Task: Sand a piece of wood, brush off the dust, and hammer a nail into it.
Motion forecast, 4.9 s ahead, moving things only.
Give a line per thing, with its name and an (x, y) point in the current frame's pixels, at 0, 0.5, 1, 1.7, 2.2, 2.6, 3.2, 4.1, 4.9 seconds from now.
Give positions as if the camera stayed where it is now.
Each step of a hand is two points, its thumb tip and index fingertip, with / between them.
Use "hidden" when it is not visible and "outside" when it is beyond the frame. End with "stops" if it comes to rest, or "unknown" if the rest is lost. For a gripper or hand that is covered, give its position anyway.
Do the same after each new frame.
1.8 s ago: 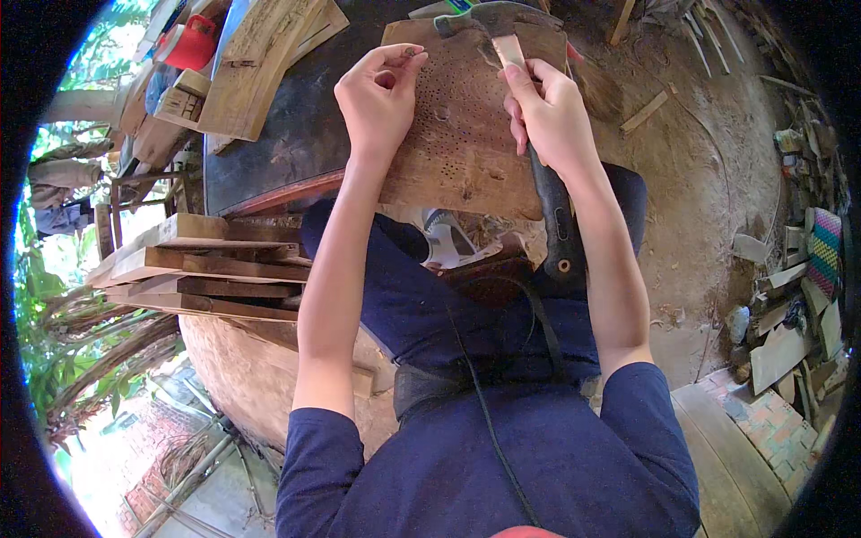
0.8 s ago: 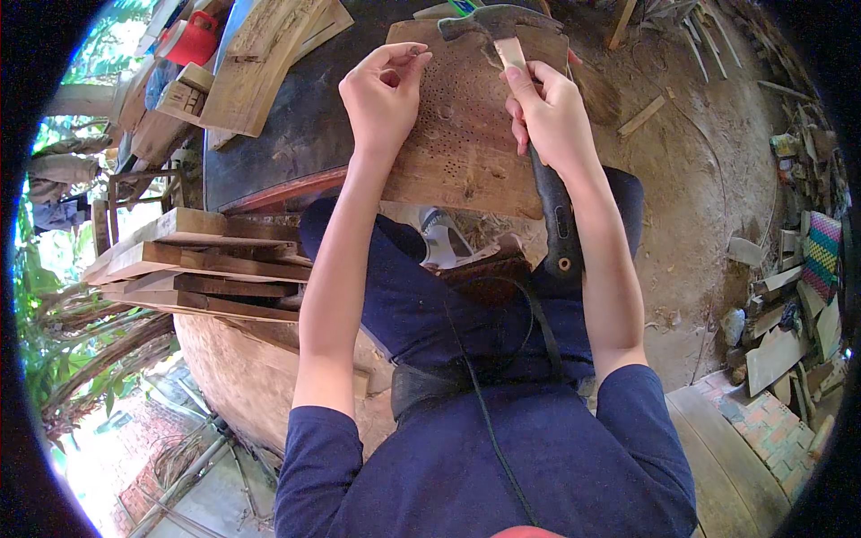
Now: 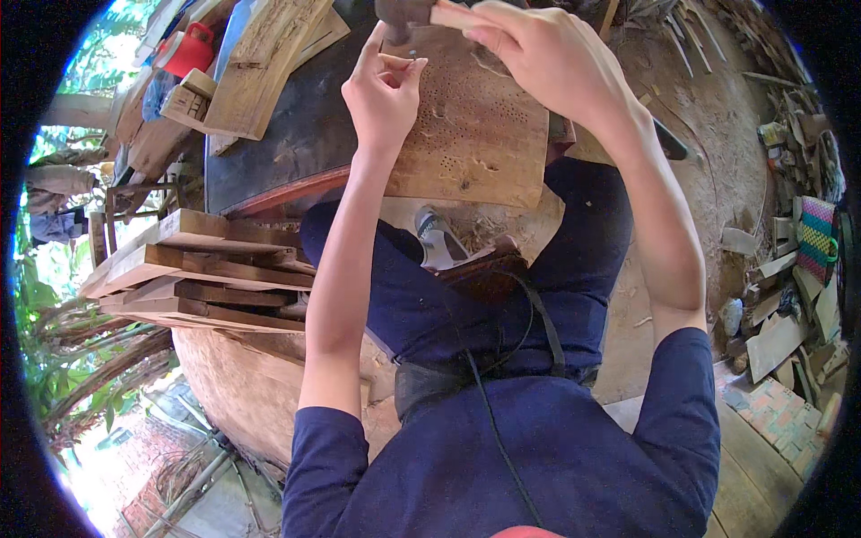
claw hammer with black grip: (518, 40) (522, 45) (526, 59) (507, 45) (522, 86) (502, 122) (497, 124) stops
left hand: (427, 59)/(382, 28) (426, 60)/(378, 29) (429, 60)/(379, 26) (425, 61)/(378, 23) (425, 64)/(411, 41) (424, 64)/(416, 58) stops
right hand: (473, 32)/(466, 8) (474, 31)/(453, 11) (472, 40)/(461, 17) (480, 42)/(479, 26) (483, 41)/(479, 56) (482, 73)/(472, 89) (471, 75)/(468, 91) stops

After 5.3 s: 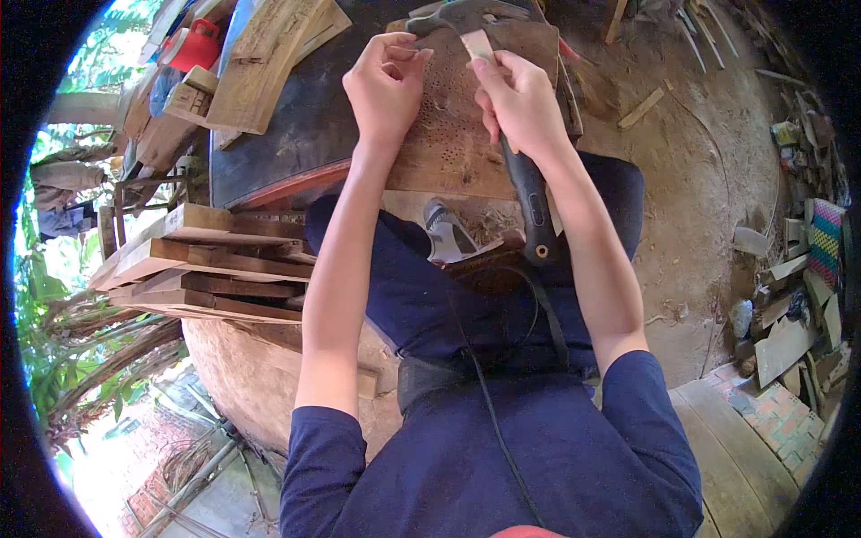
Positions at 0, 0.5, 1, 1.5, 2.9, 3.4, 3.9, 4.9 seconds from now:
claw hammer with black grip: (504, 112) (543, 48) (529, 35) (523, 26) (527, 94) (506, 112) stops
small metal nail: (418, 50) (433, 46) (428, 46) (432, 44) (420, 49) (418, 48) (394, 44) (422, 45)
left hand: (425, 49)/(410, 36) (437, 50)/(396, 17) (431, 52)/(389, 16) (439, 51)/(394, 16) (428, 53)/(415, 35) (427, 51)/(422, 47) (406, 44)/(401, 41) (431, 50)/(423, 42)
right hand: (478, 60)/(473, 81) (500, 34)/(501, 19) (486, 31)/(470, 10) (485, 15)/(491, 1) (496, 33)/(490, 52) (481, 62)/(478, 80) stops

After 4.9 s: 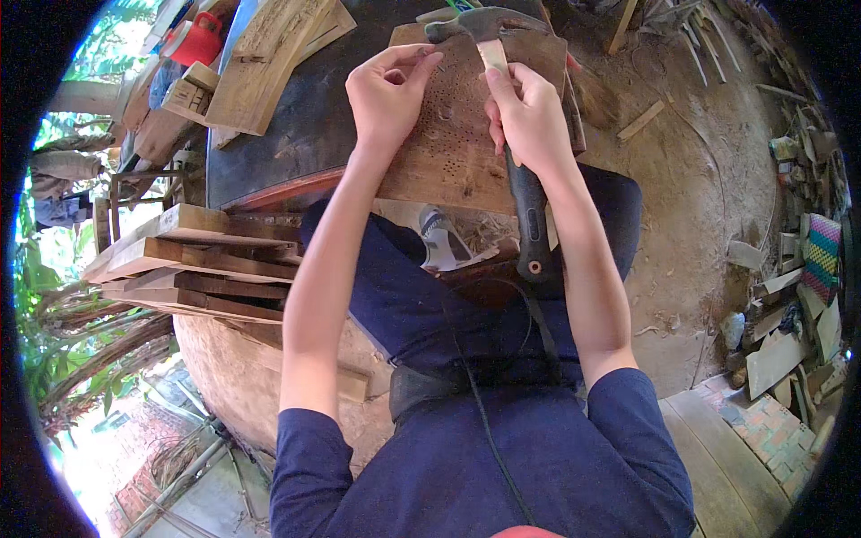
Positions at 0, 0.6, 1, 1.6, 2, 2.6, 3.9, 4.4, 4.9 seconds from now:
claw hammer with black grip: (510, 124) (510, 122) (511, 123) (512, 126) (509, 125) (509, 127) (595, 181) (633, 157) (610, 150)
small metal nail: (428, 51) (456, 89) (474, 121) (476, 115) (474, 117) (475, 120) (479, 115) (486, 119) (487, 121)
left hand: (436, 56)/(429, 48) (461, 99)/(459, 89) (471, 131)/(468, 119) (475, 128)/(469, 113) (472, 129)/(468, 115) (474, 132)/(472, 117) (486, 125)/(472, 82) (490, 126)/(468, 72) (490, 128)/(465, 75)
right hand: (490, 70)/(487, 92) (492, 71)/(487, 92) (488, 72)/(483, 88) (489, 72)/(483, 83) (486, 71)/(482, 85) (488, 72)/(484, 93) (591, 160)/(569, 154) (621, 146)/(607, 122) (597, 149)/(584, 115)

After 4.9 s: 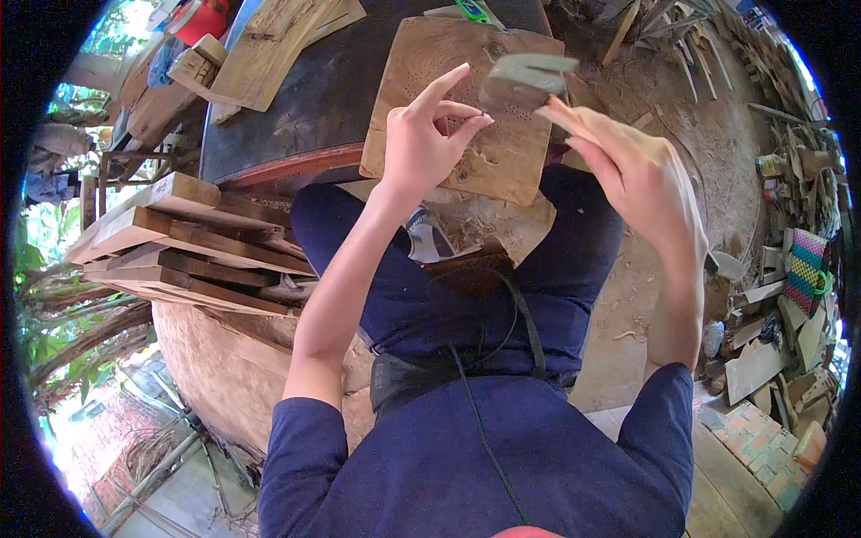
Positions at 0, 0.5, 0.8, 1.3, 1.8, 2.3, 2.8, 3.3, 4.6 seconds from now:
claw hammer with black grip: (599, 141) (590, 150) (577, 152) (623, 121) (619, 120) (617, 125) (592, 118) (530, 114) (532, 116)
small metal nail: (483, 113) (485, 115) (484, 116) (481, 119) (480, 117) (484, 119) (482, 115) (468, 93) (462, 85)
left hand: (485, 120)/(466, 68) (486, 119)/(467, 66) (483, 125)/(466, 70) (480, 128)/(463, 64) (478, 126)/(455, 57) (482, 126)/(453, 55) (480, 124)/(476, 78) (468, 102)/(471, 93) (463, 92)/(462, 87)
right hand: (587, 140)/(576, 109) (584, 140)/(573, 110) (565, 146)/(556, 113) (599, 123)/(596, 89) (586, 129)/(568, 91) (586, 126)/(584, 100) (569, 102)/(560, 99) (514, 72)/(503, 81) (516, 69)/(508, 87)

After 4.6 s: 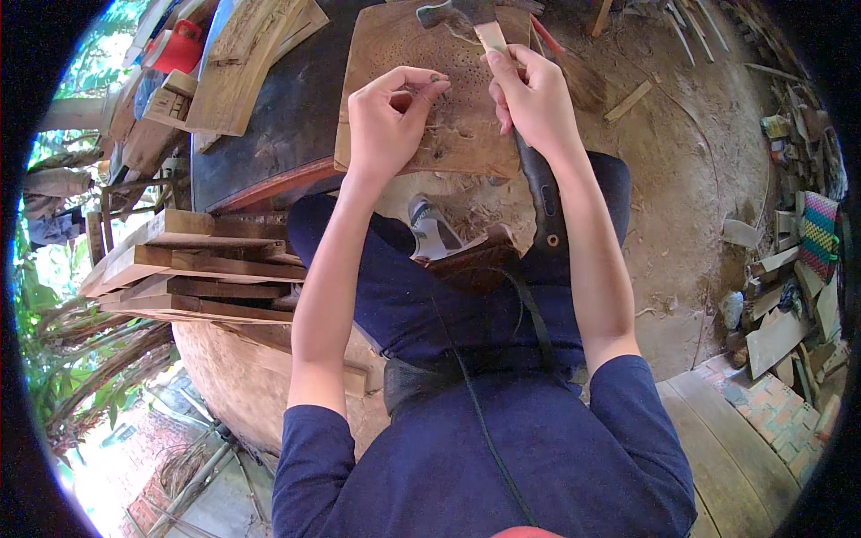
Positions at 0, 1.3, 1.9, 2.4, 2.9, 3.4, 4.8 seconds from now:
claw hammer with black grip: (517, 101) (517, 101) (520, 100) (577, 101) (576, 91) (569, 95) (560, 105)
small metal nail: (437, 78) (440, 75) (447, 80) (454, 82) (458, 81) (456, 84) (452, 85)
left hand: (439, 86)/(438, 80) (444, 85)/(442, 79) (449, 90)/(442, 63) (458, 86)/(417, 23) (457, 90)/(419, 27) (458, 90)/(418, 25) (454, 92)/(444, 58)
right hand: (491, 54)/(487, 73) (494, 53)/(490, 75) (498, 54)/(494, 74) (555, 102)/(552, 78) (552, 100)/(544, 72) (546, 92)/(535, 65) (538, 82)/(525, 84)

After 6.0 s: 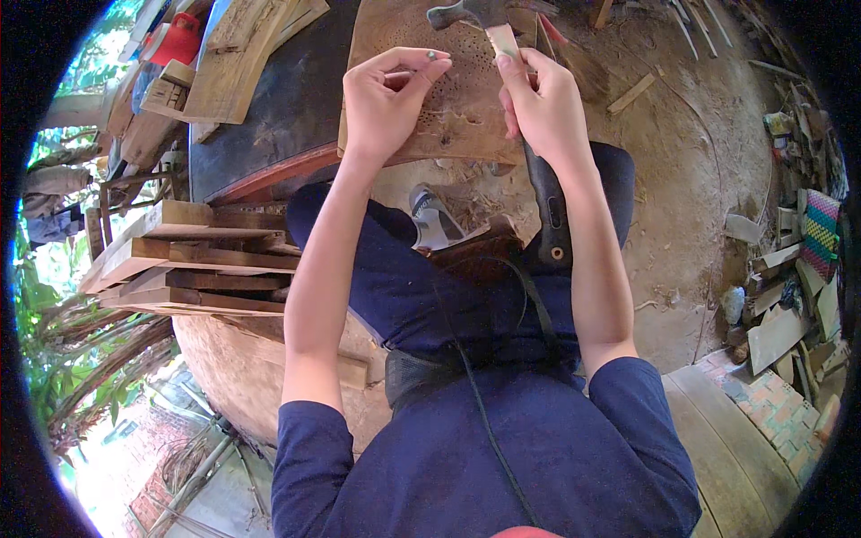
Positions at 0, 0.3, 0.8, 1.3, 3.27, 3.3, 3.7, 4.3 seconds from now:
claw hammer with black grip: (525, 108) (523, 108) (524, 108) (559, 86) (593, 70) (592, 72) (585, 78) (595, 51)
small metal nail: (432, 55) (443, 61) (443, 61) (450, 64) (460, 73) stops
left hand: (444, 68)/(446, 61) (449, 70)/(449, 64) (450, 70)/(451, 64) (456, 72)/(432, 26) (459, 81)/(417, 11) stops
right hand: (502, 58)/(499, 82) (500, 58)/(497, 81) (501, 57)/(499, 83) (536, 59)/(533, 67) (557, 85)/(542, 54) (560, 82)/(545, 52) (562, 72)/(555, 51) (567, 58)/(565, 45)

